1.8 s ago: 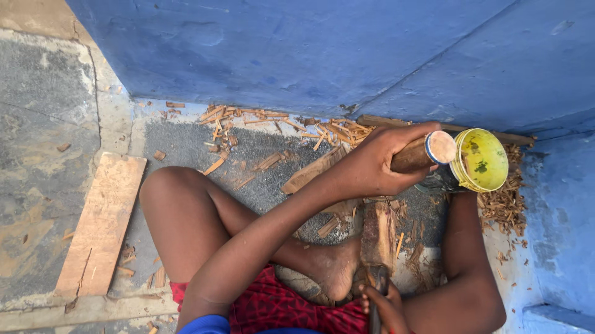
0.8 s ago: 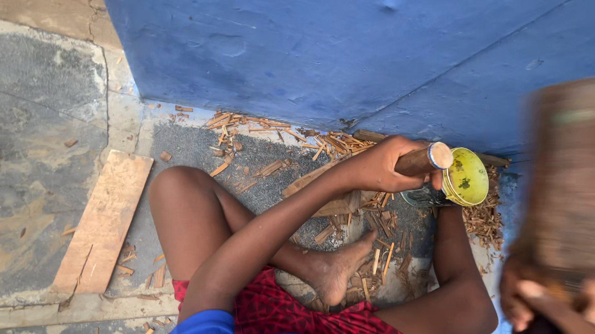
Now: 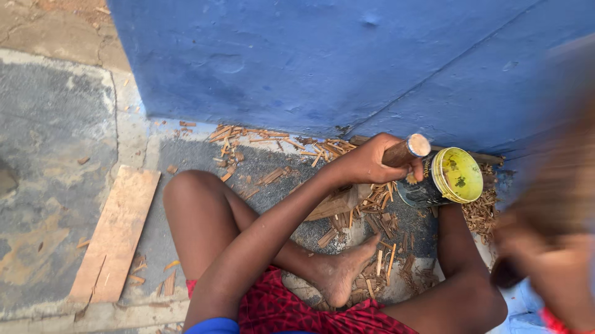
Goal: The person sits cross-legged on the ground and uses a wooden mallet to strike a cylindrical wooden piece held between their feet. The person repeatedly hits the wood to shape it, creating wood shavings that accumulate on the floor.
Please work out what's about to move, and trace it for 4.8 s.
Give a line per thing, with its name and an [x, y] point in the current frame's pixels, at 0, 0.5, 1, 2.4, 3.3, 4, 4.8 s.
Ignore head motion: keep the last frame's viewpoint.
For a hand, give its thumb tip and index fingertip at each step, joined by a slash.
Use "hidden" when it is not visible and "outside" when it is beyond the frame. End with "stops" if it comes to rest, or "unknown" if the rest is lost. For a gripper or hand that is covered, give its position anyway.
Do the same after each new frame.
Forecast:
wooden-handled chisel: [398, 155] [396, 156] [395, 158] [403, 165] [364, 186] [345, 174] [353, 194]
wooden mallet: [558, 190] [565, 226] [573, 246] [369, 298] [368, 283] [362, 282] [359, 281]
left hand: [407, 174]/[417, 174] [403, 175]/[415, 175] [403, 177]/[413, 178] [413, 181]/[409, 172] [376, 193]/[365, 188] [365, 172]/[348, 177] [362, 203]/[365, 190]
right hand: [515, 243]/[508, 236] [486, 242]/[495, 221] [472, 231]/[485, 218] [347, 326]/[344, 323] [349, 316]/[349, 316] [346, 315]/[347, 313] [345, 317]/[345, 312]

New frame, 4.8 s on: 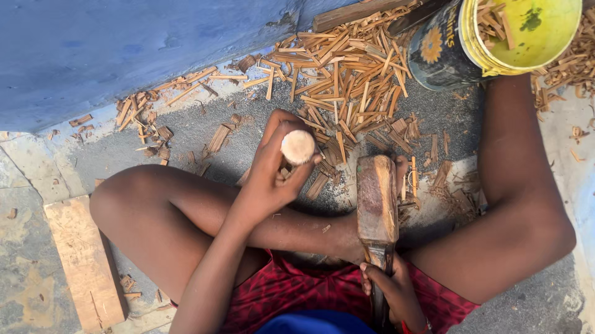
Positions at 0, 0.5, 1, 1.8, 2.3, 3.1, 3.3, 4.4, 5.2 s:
wooden-handled chisel: [293, 156] [291, 155] [297, 152] [296, 158] [251, 174] [294, 130] [302, 144] [287, 156] [292, 140]
wooden mallet: [377, 218] [468, 202] [451, 236] [529, 289] [449, 207] [376, 221] [375, 219] outside hidden
left hand: [315, 161]/[308, 142] [322, 161]/[307, 139] [315, 165]/[312, 138] [300, 163]/[291, 110] [294, 152]/[268, 171] [318, 143]/[302, 121] [316, 157]/[310, 119] [315, 152]/[304, 155] [316, 148]/[308, 150]
right hand: [364, 268]/[366, 258] [415, 282]/[413, 264] outside/[443, 275] outside [407, 276]/[409, 259] [361, 275]/[360, 264] [362, 273]/[360, 262] outside/[484, 331] outside

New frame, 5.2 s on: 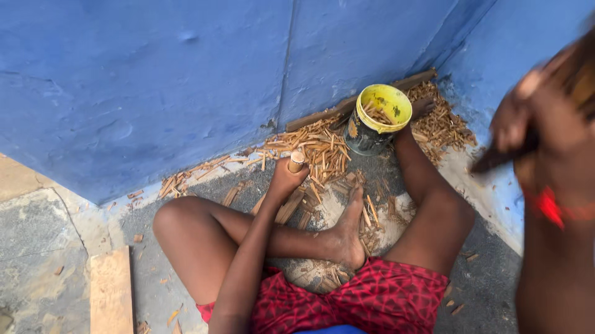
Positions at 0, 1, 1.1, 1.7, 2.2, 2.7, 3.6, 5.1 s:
wooden-handled chisel: [294, 166] [256, 149] [248, 145] [290, 171] [297, 166] [291, 158] [258, 134] [302, 133]
wooden mallet: [567, 88] [370, 236] [366, 231] [361, 220] [442, 104] [542, 84] [367, 214] [357, 213]
left hand: [307, 168]/[303, 171] [258, 138]/[262, 141] [248, 129]/[248, 139] [305, 163]/[299, 171] [311, 163]/[307, 166] [304, 161]/[300, 163] [265, 126]/[267, 133] [315, 129]/[310, 137]
right hand: [451, 151]/[446, 139] [363, 270]/[363, 269] [363, 270]/[363, 268] [359, 255]/[361, 251] [368, 175]/[373, 167] [456, 120]/[460, 122] [362, 251]/[364, 249] [355, 249]/[358, 246]

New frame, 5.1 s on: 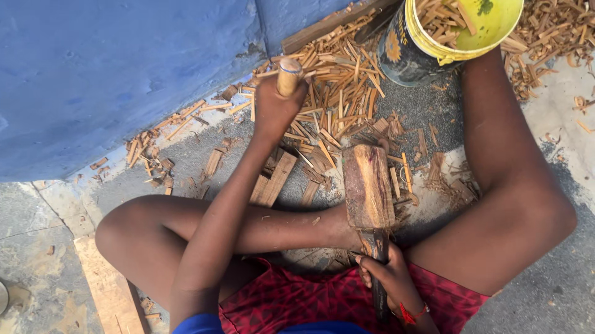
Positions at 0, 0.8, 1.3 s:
wooden-handled chisel: [285, 88] [310, 78] [321, 81]
wooden mallet: [369, 204] [372, 203] [448, 87]
left hand: [309, 80]/[299, 94] [325, 82]/[320, 87] [333, 91]/[326, 94]
right hand: [359, 260]/[363, 253] [363, 262]/[366, 255] [419, 159]/[431, 160]

